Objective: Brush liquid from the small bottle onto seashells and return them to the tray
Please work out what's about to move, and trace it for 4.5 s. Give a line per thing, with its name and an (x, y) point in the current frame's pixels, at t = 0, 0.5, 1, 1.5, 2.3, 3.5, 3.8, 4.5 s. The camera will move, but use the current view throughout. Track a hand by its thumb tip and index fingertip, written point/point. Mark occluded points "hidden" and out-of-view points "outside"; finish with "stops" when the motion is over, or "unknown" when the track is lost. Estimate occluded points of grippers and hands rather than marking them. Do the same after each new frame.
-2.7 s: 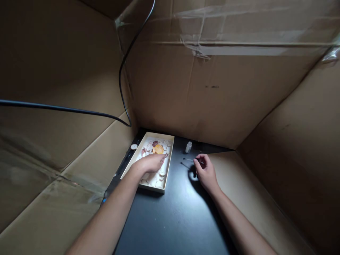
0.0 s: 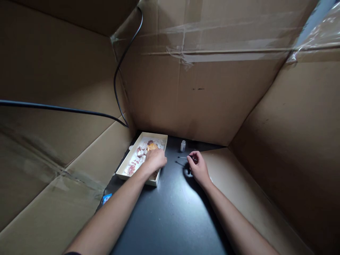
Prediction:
small white seashell: hidden hidden (173, 151) (175, 159) (179, 159) stops

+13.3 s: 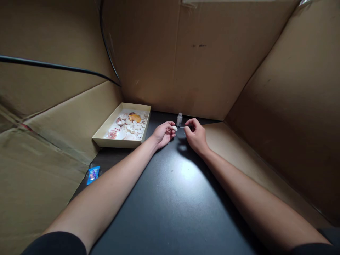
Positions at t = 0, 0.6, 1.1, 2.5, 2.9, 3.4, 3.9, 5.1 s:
left hand: (173, 129)/(173, 124) (174, 129)/(173, 124) (174, 130)/(174, 124) (174, 130)/(174, 124) (174, 129)/(175, 124) (175, 129)/(174, 123) (176, 128)/(175, 123) (180, 128)/(176, 127)

